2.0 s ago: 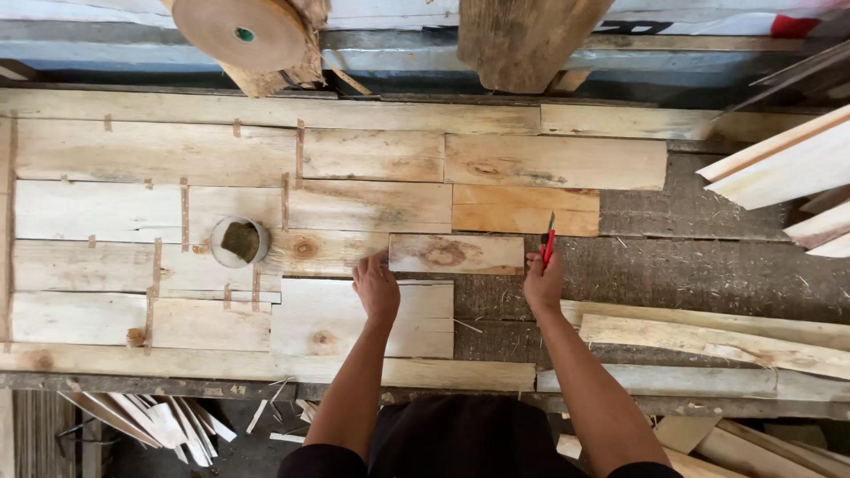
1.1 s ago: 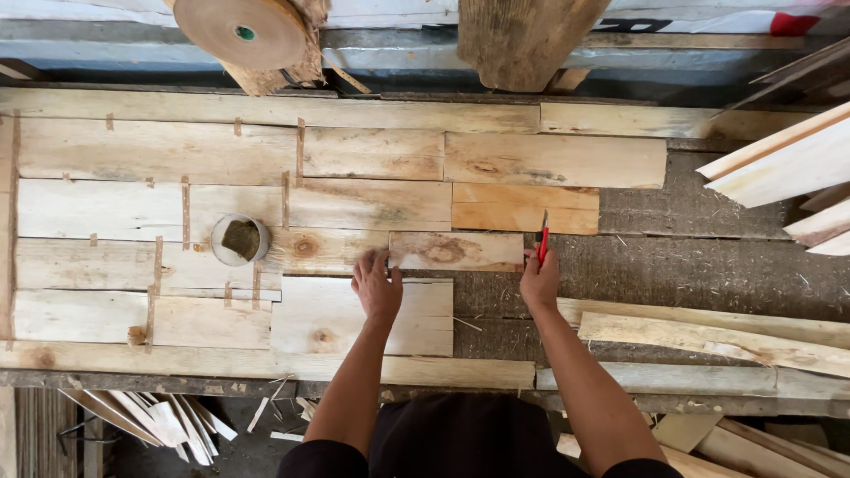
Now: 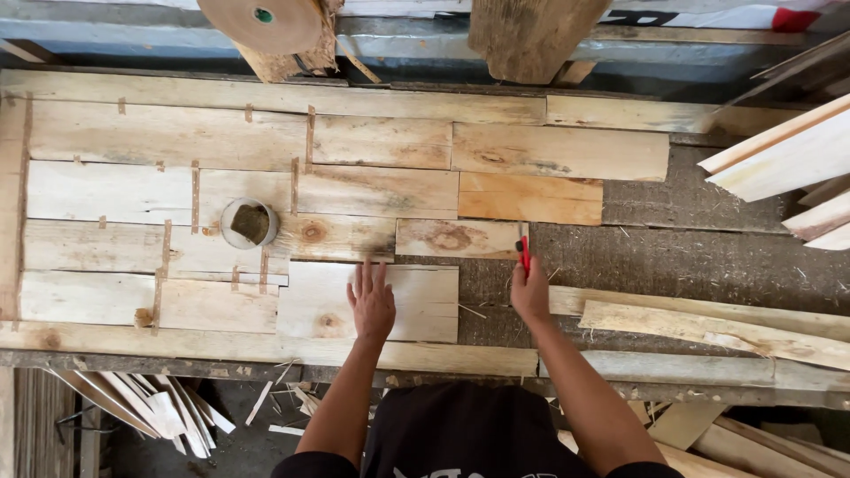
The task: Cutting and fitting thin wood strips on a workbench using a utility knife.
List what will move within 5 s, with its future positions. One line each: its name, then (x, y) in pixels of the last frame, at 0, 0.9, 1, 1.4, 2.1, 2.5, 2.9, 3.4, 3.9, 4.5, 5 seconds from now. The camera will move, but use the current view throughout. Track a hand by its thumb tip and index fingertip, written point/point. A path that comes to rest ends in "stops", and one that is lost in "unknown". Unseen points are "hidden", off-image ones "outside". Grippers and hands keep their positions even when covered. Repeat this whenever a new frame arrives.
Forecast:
red utility knife: (525, 251) (491, 277) (491, 277) (490, 274) (472, 286) (421, 295) (395, 291) (391, 292) stops
left hand: (388, 287)/(382, 261) (397, 303)/(380, 276) (399, 306)/(380, 277) (399, 310)/(380, 275) (391, 313)/(375, 277) (388, 313)/(375, 266) (388, 313)/(377, 266) (378, 302)/(378, 267) stops
right hand: (519, 262)/(523, 259) (495, 290)/(497, 281) (495, 291)/(496, 281) (495, 289)/(496, 280) (469, 300)/(474, 293) (415, 313)/(426, 301) (389, 310)/(401, 291) (383, 315)/(400, 279) stops

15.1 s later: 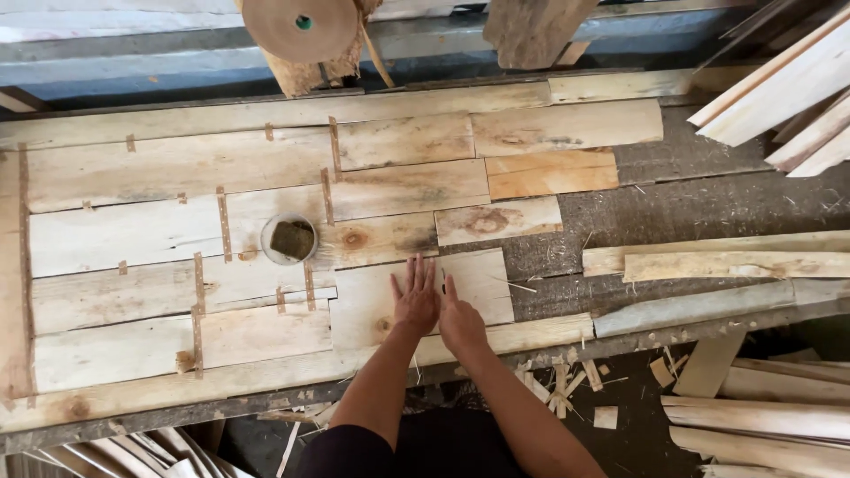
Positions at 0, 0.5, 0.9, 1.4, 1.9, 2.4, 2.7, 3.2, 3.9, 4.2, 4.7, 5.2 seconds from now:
red utility knife: (444, 287) (493, 274) (518, 268) (480, 285) (472, 275) (471, 275) (470, 269) (470, 269) (474, 268) (479, 267) (489, 266) (496, 263)
right hand: (443, 309)/(453, 275) (496, 290)/(501, 274) (522, 281)/(529, 272) (481, 289)/(475, 277) (473, 280)/(469, 269) (473, 278)/(469, 268) (470, 272)/(463, 265) (473, 273)/(466, 268) (478, 272)/(472, 268) (482, 272)/(476, 266) (492, 271)/(485, 264) (499, 269)/(494, 263)

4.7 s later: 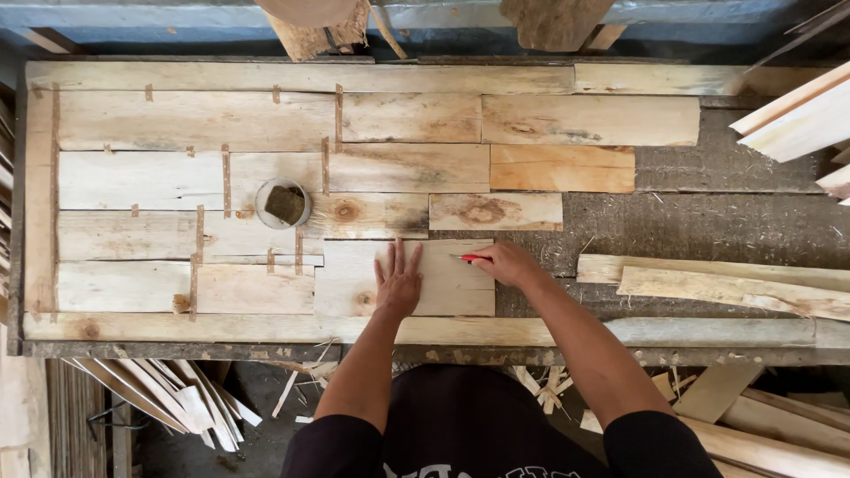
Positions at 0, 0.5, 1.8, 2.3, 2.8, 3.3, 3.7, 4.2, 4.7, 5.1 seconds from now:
red utility knife: (471, 258) (480, 256) (504, 257) (524, 258) (502, 253) (437, 261) (427, 263) (424, 261) (423, 264) (421, 268)
right hand: (473, 263)/(469, 256) (481, 263)/(479, 256) (503, 263)/(502, 257) (521, 264)/(520, 257) (508, 261)/(506, 263) (438, 274)/(441, 252) (425, 277)/(433, 247) stops

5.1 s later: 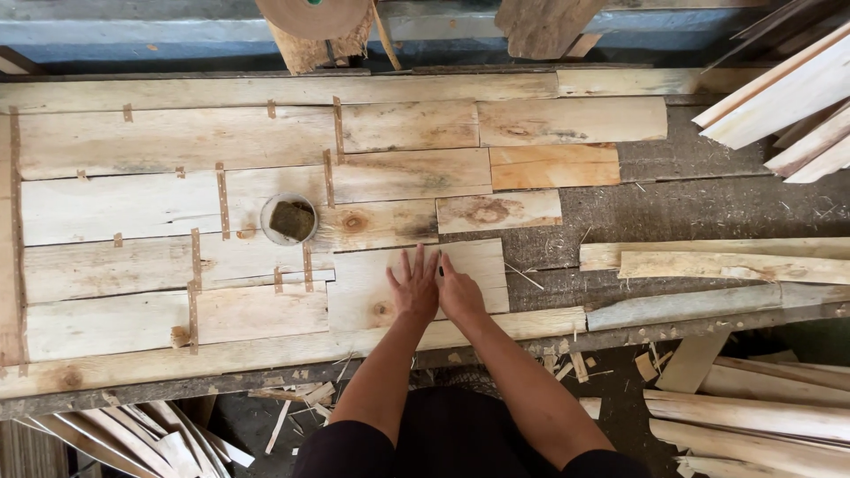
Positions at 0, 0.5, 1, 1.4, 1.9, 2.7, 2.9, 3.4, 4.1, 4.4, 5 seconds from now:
red utility knife: (441, 271) (441, 276) (465, 266) (507, 233) (506, 224) (506, 227) (510, 223) (458, 242) (494, 256) (457, 274) (476, 270)
narrow pale wood offcut: hidden hidden hidden (471, 252) (477, 249) (473, 256) (474, 255) (481, 279) (492, 314) (507, 299) (490, 322)
thin wood sliver: hidden hidden hidden (473, 243) (481, 240) (476, 242) (478, 244) (477, 273) (474, 319) stops
right hand: (444, 284)/(447, 252) (444, 289)/(447, 257) (462, 282)/(472, 251) (504, 245)/(511, 246) (504, 234)/(507, 230) (502, 237)/(508, 239) (505, 234)/(510, 237) (463, 251)/(468, 243) (493, 264)/(501, 267) (458, 285)/(465, 283) (488, 281)/(479, 260)

